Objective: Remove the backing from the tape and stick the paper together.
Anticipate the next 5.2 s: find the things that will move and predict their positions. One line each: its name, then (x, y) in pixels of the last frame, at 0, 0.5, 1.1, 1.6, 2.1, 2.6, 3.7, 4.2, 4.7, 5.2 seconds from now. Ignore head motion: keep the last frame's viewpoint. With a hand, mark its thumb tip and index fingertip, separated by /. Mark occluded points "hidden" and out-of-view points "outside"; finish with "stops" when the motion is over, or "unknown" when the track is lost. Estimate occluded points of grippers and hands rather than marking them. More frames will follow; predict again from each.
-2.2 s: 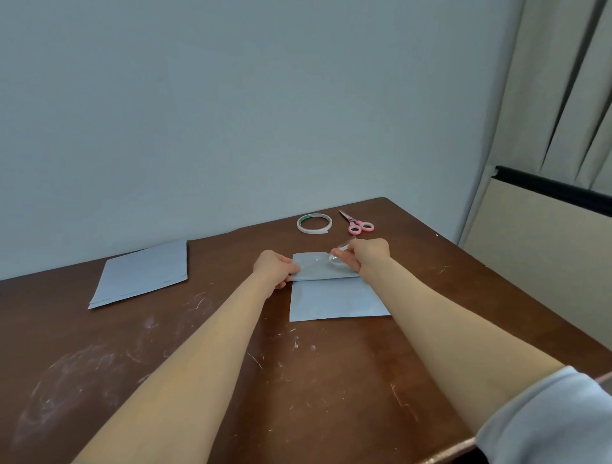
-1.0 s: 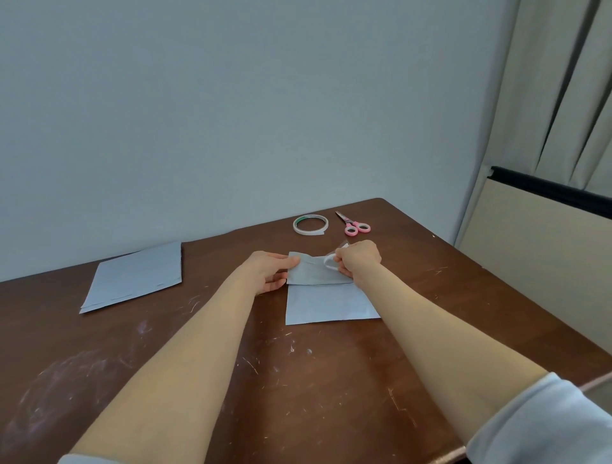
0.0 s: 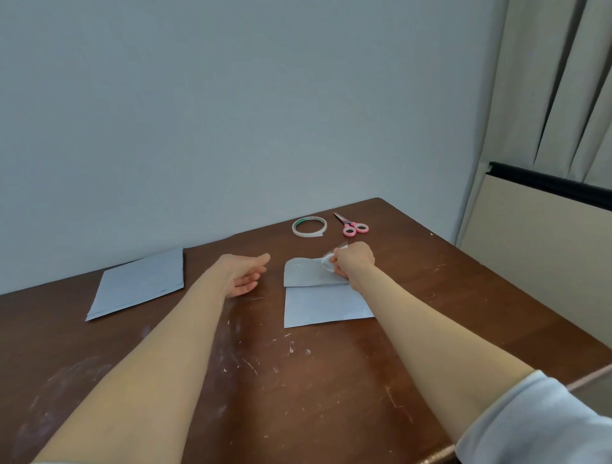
folded pale blue-white paper: (324, 290) (324, 290) (335, 289) (337, 289) (336, 288) (340, 292) stops
thin white tape backing strip: (328, 257) (328, 254) (366, 248) (389, 238) (408, 218) (392, 230) outside outside outside outside
left hand: (273, 257)/(266, 265) (306, 259)/(315, 259) (321, 277)/(335, 276) (322, 276)/(335, 275) (322, 277)/(335, 271) (333, 255)/(340, 243) outside outside outside/(547, 458) outside
right hand: (336, 254)/(335, 254) (333, 254)/(336, 252) (376, 225)/(376, 242) (414, 212)/(408, 213) (395, 218)/(390, 220) (397, 226)/(393, 222) outside outside outside outside

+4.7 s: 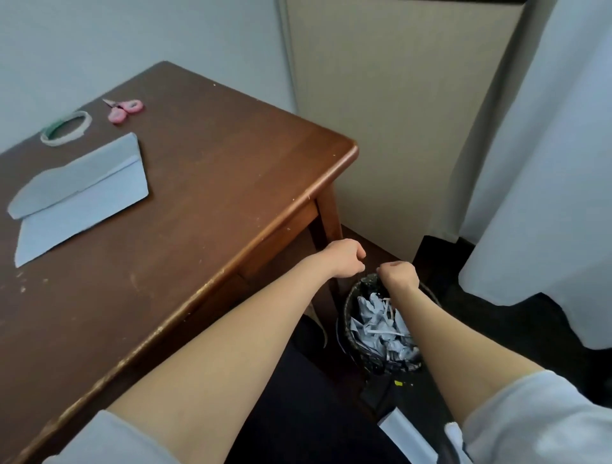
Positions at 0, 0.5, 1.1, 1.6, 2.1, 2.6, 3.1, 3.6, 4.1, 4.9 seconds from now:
folded pale blue-white paper: (80, 193) (80, 193) (80, 193) (88, 191) (88, 190) (52, 189) (24, 202) (41, 201) (43, 195) (74, 181)
left hand: (363, 266)/(361, 255) (364, 206)/(374, 191) (60, 137)/(94, 119) outside/(21, 168) (35, 163)/(49, 167) outside outside outside/(11, 221) (0, 187)/(17, 182) (2, 163)/(26, 166)
right hand: (384, 270)/(379, 270) (403, 159)/(390, 159) (181, 76)/(173, 69) (106, 130)/(105, 125) (109, 132)/(100, 127) (92, 136)/(88, 136) (69, 126)/(66, 131) (61, 125)/(53, 130) outside/(41, 134) (89, 127)/(112, 122)

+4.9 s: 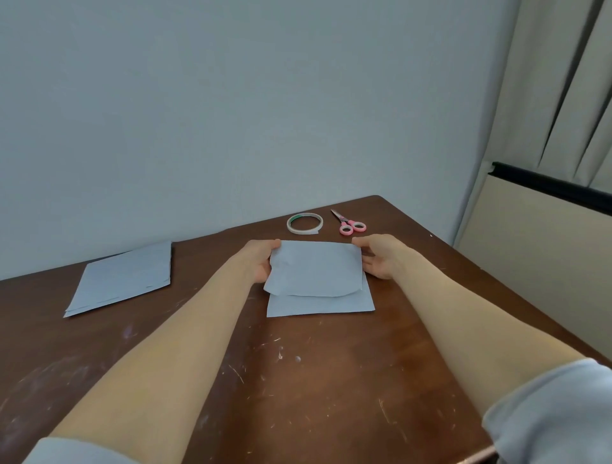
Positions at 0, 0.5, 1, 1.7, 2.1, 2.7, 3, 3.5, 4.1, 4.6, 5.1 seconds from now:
left hand: (283, 246)/(287, 250) (299, 254)/(297, 258) (290, 254)/(293, 255) (296, 264)/(294, 262) (295, 267)/(293, 263) (286, 278)/(279, 267) (258, 262)/(257, 252) (327, 303)/(338, 295) (325, 303)/(336, 290) (322, 301)/(332, 294) (321, 300)/(325, 302)
right hand: (350, 247)/(355, 243) (344, 249)/(356, 252) (350, 250)/(355, 255) (345, 264)/(345, 271) (344, 254)/(347, 266) (333, 270)/(335, 272) (336, 267)/(337, 273) (329, 271)/(330, 272) (320, 260)/(323, 259) (318, 247)/(322, 247) (326, 219)/(326, 230)

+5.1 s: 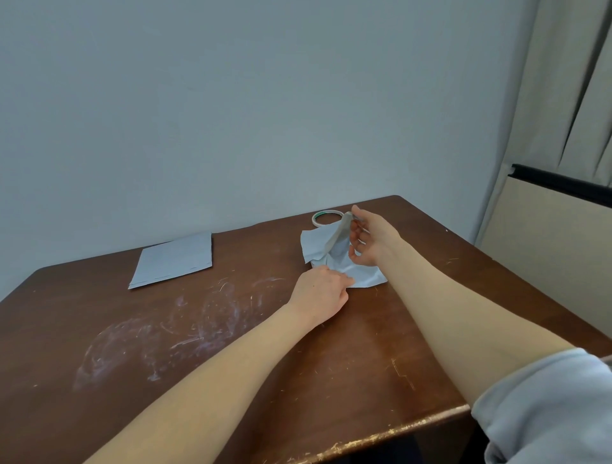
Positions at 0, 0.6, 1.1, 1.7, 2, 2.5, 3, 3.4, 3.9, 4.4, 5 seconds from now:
folded pale blue-white paper: (338, 252) (335, 254) (340, 255) (339, 260) (338, 261) (339, 261) (348, 261) (344, 261) (347, 264) stops
left hand: (343, 279)/(346, 283) (325, 270)/(326, 280) (305, 259)/(314, 267) (298, 283)/(294, 283) (298, 274)/(290, 273) (308, 267)/(303, 263) (326, 268)/(323, 262) (321, 250)/(318, 257) (316, 253)/(309, 255) (314, 262)/(306, 266) (316, 253)/(308, 271)
right hand: (348, 209)/(348, 219) (343, 214)/(345, 221) (360, 216)/(361, 223) (373, 221)/(371, 228) (366, 222)/(364, 226) (368, 221)/(366, 226) (374, 225)/(373, 228) (371, 230)/(372, 235) (379, 251)/(389, 251) (379, 263)/(392, 262) (379, 256)/(387, 257)

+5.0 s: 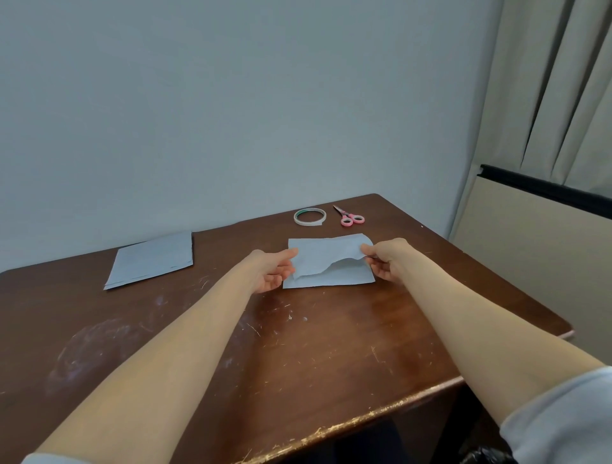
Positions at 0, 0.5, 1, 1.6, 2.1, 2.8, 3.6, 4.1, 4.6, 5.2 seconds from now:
left hand: (298, 248)/(291, 267) (297, 259)/(293, 267) (291, 264)/(283, 263) (291, 270)/(270, 259) (290, 277)/(270, 263) (289, 281)/(276, 272) (287, 288)/(279, 281) (323, 291)/(317, 260) (315, 252)/(317, 236) (316, 249)/(309, 237)
right hand: (359, 251)/(366, 252) (358, 242)/(361, 244) (354, 258)/(366, 260) (369, 263)/(376, 269) (367, 265)/(374, 272) (368, 268)/(376, 274) (370, 274)/(379, 275) (332, 282)/(327, 260) (326, 258)/(324, 242) (333, 246)/(336, 234)

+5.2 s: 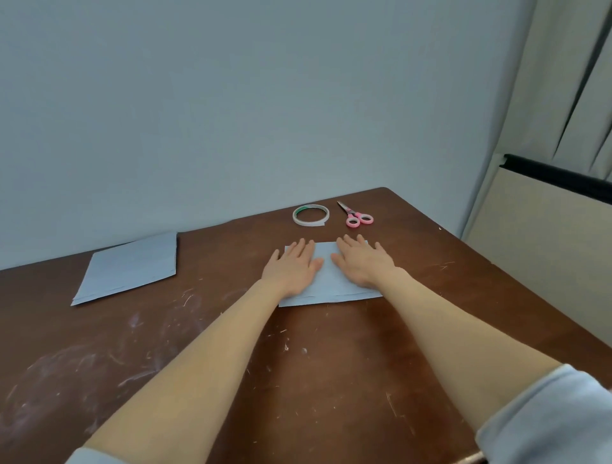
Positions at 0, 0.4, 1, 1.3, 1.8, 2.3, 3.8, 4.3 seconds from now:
left hand: (317, 257)/(310, 241) (311, 272)/(304, 252) (320, 311)/(302, 278) (320, 280)/(319, 254) (324, 274)/(314, 252) (292, 304)/(289, 270) (295, 307)/(296, 279) (297, 308)/(297, 281)
right hand: (337, 253)/(340, 237) (345, 267)/(348, 249) (341, 303)/(359, 271) (327, 284)/(327, 260) (333, 269)/(332, 250) (307, 300)/(302, 269) (299, 310)/(302, 278) (332, 305)/(356, 267)

